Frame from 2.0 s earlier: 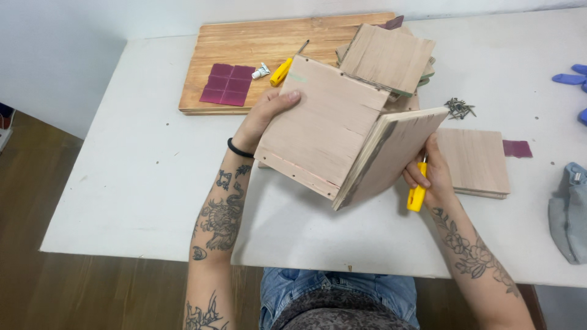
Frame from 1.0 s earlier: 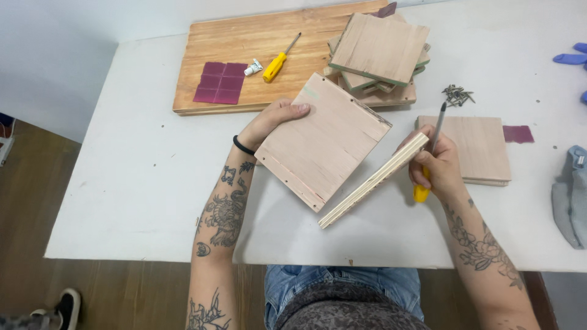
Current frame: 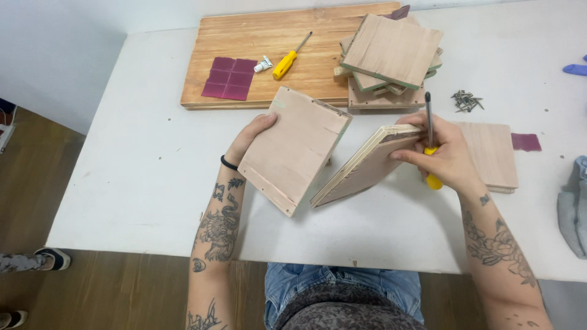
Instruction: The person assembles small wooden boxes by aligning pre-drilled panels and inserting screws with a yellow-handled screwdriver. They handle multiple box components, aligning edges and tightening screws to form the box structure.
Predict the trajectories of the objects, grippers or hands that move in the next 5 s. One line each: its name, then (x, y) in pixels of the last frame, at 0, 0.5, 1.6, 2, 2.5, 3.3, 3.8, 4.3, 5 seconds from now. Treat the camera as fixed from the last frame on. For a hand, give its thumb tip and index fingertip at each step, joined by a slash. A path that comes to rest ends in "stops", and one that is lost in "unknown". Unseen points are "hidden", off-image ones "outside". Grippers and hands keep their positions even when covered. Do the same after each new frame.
drilled plywood panel with green mark: (293, 149) (281, 153) (324, 139) (350, 101) (373, 104) (366, 114) (356, 122) (352, 140) (350, 143)
thick plywood panel with dark stripes: (367, 166) (362, 189) (374, 179) (378, 182) (377, 182) (380, 185) (381, 189) (368, 194) (366, 192)
yellow-handled screwdriver: (431, 147) (426, 160) (431, 155) (439, 156) (436, 159) (439, 162) (445, 172) (434, 184) (424, 184)
left hand: (284, 114)/(295, 117) (269, 117)/(280, 121) (310, 112)/(322, 114) (313, 103)/(324, 104) (364, 122)/(365, 119) (329, 109)/(339, 107) (316, 133)/(328, 127) (316, 153)/(336, 137) (312, 152)/(334, 142)
right hand: (395, 158)/(401, 129) (389, 178)/(394, 148) (398, 164)/(406, 133) (411, 163)/(414, 141) (398, 175)/(415, 123) (400, 182)/(412, 138) (403, 186)/(427, 124) (397, 190)/(419, 138) (395, 188)/(403, 168)

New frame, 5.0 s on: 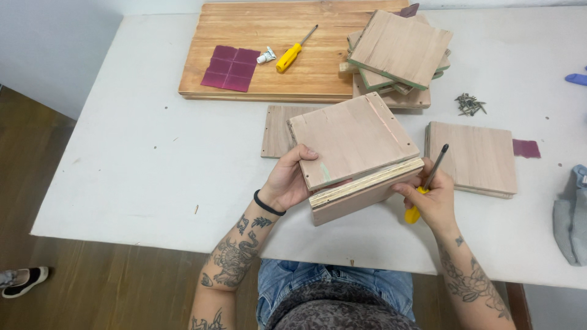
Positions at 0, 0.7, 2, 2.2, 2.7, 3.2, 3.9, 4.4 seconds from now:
drilled plywood panel with green mark: (353, 141) (349, 143) (381, 89) (422, 88) (426, 121) (382, 130) (368, 129) (387, 111)
drilled plywood panel with wavy grain: (279, 131) (279, 131) (279, 131) (279, 131) (279, 131) (299, 134) (296, 134) (282, 105)
yellow-handled screwdriver: (425, 186) (429, 191) (455, 116) (494, 119) (506, 127) (428, 123) (410, 127) (456, 119)
left hand: (314, 149)/(336, 139) (317, 156)/(339, 139) (314, 81)/(336, 90) (289, 110)/(285, 110) (262, 130)/(262, 119) (262, 135)/(259, 121) (278, 117)/(283, 120) (254, 113)/(264, 105)
right hand: (395, 188)/(404, 169) (396, 192)/(407, 172) (434, 109)/(428, 104) (478, 112)/(473, 104) (473, 124)/(465, 122) (409, 122)/(399, 127) (392, 128)/(383, 126) (428, 115)/(419, 117)

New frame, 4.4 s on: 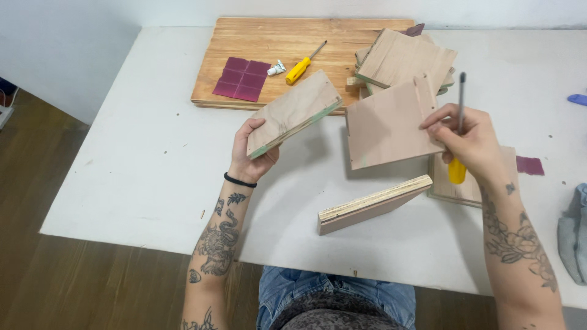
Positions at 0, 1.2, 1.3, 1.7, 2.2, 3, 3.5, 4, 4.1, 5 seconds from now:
drilled plywood panel with green mark: (393, 124) (479, 149) (479, 150) (481, 153) (499, 140) (494, 136) (486, 138) (482, 139) (481, 139) (460, 133)
drilled plywood panel with wavy grain: (293, 115) (381, 141) (383, 142) (383, 140) (383, 137) (356, 118) (353, 116) (351, 116) (345, 117) (273, 158)
yellow-handled screwdriver: (459, 134) (536, 197) (537, 198) (537, 202) (525, 205) (519, 198) (515, 198) (515, 198) (516, 198) (509, 188)
left hand: (264, 122)/(274, 115) (335, 169)/(355, 141) (339, 170)/(358, 144) unknown
right hand: (432, 130)/(423, 131) (528, 169)/(522, 169) (529, 170)/(522, 171) (530, 175)/(524, 176) (546, 181)/(541, 175) (529, 177)/(528, 166) (525, 178)/(522, 165) (523, 178)/(521, 165) (523, 179)/(520, 164) (514, 169)/(509, 154)

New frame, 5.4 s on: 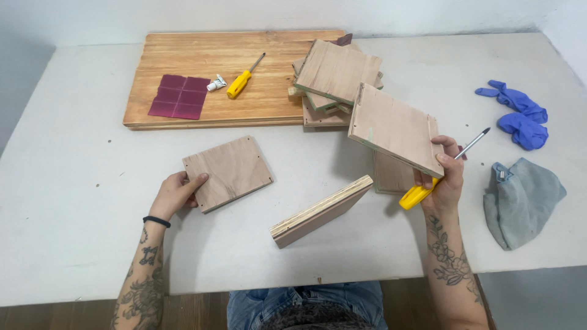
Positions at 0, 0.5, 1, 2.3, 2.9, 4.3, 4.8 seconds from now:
drilled plywood panel with green mark: (395, 129) (393, 128) (345, 101) (288, 146) (310, 160) (304, 167) (300, 164)
drilled plywood panel with wavy grain: (228, 174) (236, 168) (272, 168) (243, 157) stops
yellow-handled screwdriver: (438, 175) (437, 174) (425, 116) (404, 133) (386, 208) (378, 192) (373, 188)
left hand: (207, 174)/(197, 182) (212, 167)/(200, 177) (247, 170)/(240, 173) (259, 156)/(267, 145) (277, 172)/(287, 158) (269, 174)/(285, 165) (266, 166)/(282, 159)
right hand: (438, 159)/(437, 140) (437, 156)/(434, 138) (400, 106)/(393, 85) (390, 119)/(368, 104) (359, 207)/(358, 193) (351, 191)/(354, 168) (349, 186)/(351, 167)

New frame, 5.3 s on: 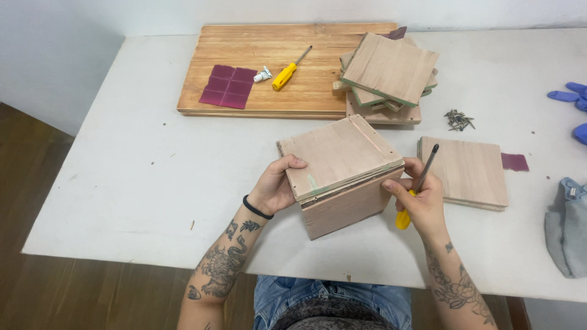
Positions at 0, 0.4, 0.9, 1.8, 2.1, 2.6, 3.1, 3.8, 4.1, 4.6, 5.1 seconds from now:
drilled plywood panel with green mark: (339, 158) (342, 159) (341, 157) (345, 165) (348, 167) (345, 161) (335, 141) (330, 137) (329, 136) (336, 144) (334, 159)
thick plywood panel with dark stripes: (351, 204) (352, 205) (352, 203) (356, 209) (356, 211) (354, 206) (341, 193) (335, 190) (335, 191) (348, 208) (353, 214)
yellow-handled screwdriver: (415, 190) (416, 191) (416, 192) (422, 201) (422, 202) (417, 198) (402, 179) (398, 176) (399, 178) (417, 200) (432, 204)
left hand: (306, 157)/(321, 152) (308, 158)/(323, 154) (307, 159)/(322, 152) (309, 168)/(326, 160) (310, 169)/(328, 162) (309, 165)/(326, 157) (301, 144)/(319, 136) (296, 140)/(315, 134) (293, 139)/(310, 132) (298, 148)/(318, 143) (305, 165)/(319, 164)
right hand: (387, 185)/(392, 166) (388, 187)/(393, 169) (387, 187)/(393, 168) (394, 198)/(398, 180) (394, 200)/(398, 183) (389, 193)/(393, 178) (374, 168)/(376, 156) (367, 164)/(372, 154) (368, 167)/(372, 157) (385, 197)/(392, 178) (394, 215)/(402, 191)

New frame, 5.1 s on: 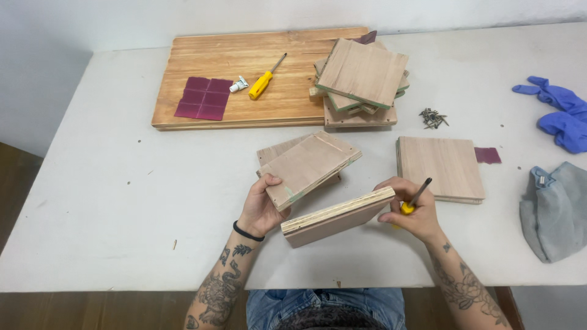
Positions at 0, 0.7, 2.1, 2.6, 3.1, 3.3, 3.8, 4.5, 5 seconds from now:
drilled plywood panel with green mark: (308, 169) (313, 166) (273, 163) (273, 163) (273, 163) (273, 163) (273, 163) (273, 163) (278, 162)
thick plywood panel with dark stripes: (337, 218) (330, 212) (320, 224) (325, 224) (338, 233) (341, 236) (346, 240) (346, 240) (350, 243)
yellow-handled screwdriver: (411, 204) (435, 114) (387, 171) (378, 193) (419, 226) (419, 247) (412, 248) (412, 244) (417, 253)
small metal screw: hidden hidden hidden (339, 190) (368, 216) (373, 222) (373, 226) (373, 222) hidden
left hand: (283, 174)/(297, 172) (289, 182)/(305, 171) (263, 193)/(291, 193) (294, 225)/(312, 177) (303, 244)/(340, 204) (311, 247)/(345, 208) (333, 250)/(364, 210) (326, 256)/(363, 210) (258, 170)/(245, 142)
right hand: (376, 217)/(381, 193) (431, 126)/(437, 128) (370, 178)/(377, 179) (347, 209)/(343, 194) (372, 223)/(376, 217) (370, 234)/(380, 228) (368, 241)/(374, 234) (368, 241)/(373, 230) (381, 242)/(378, 239)

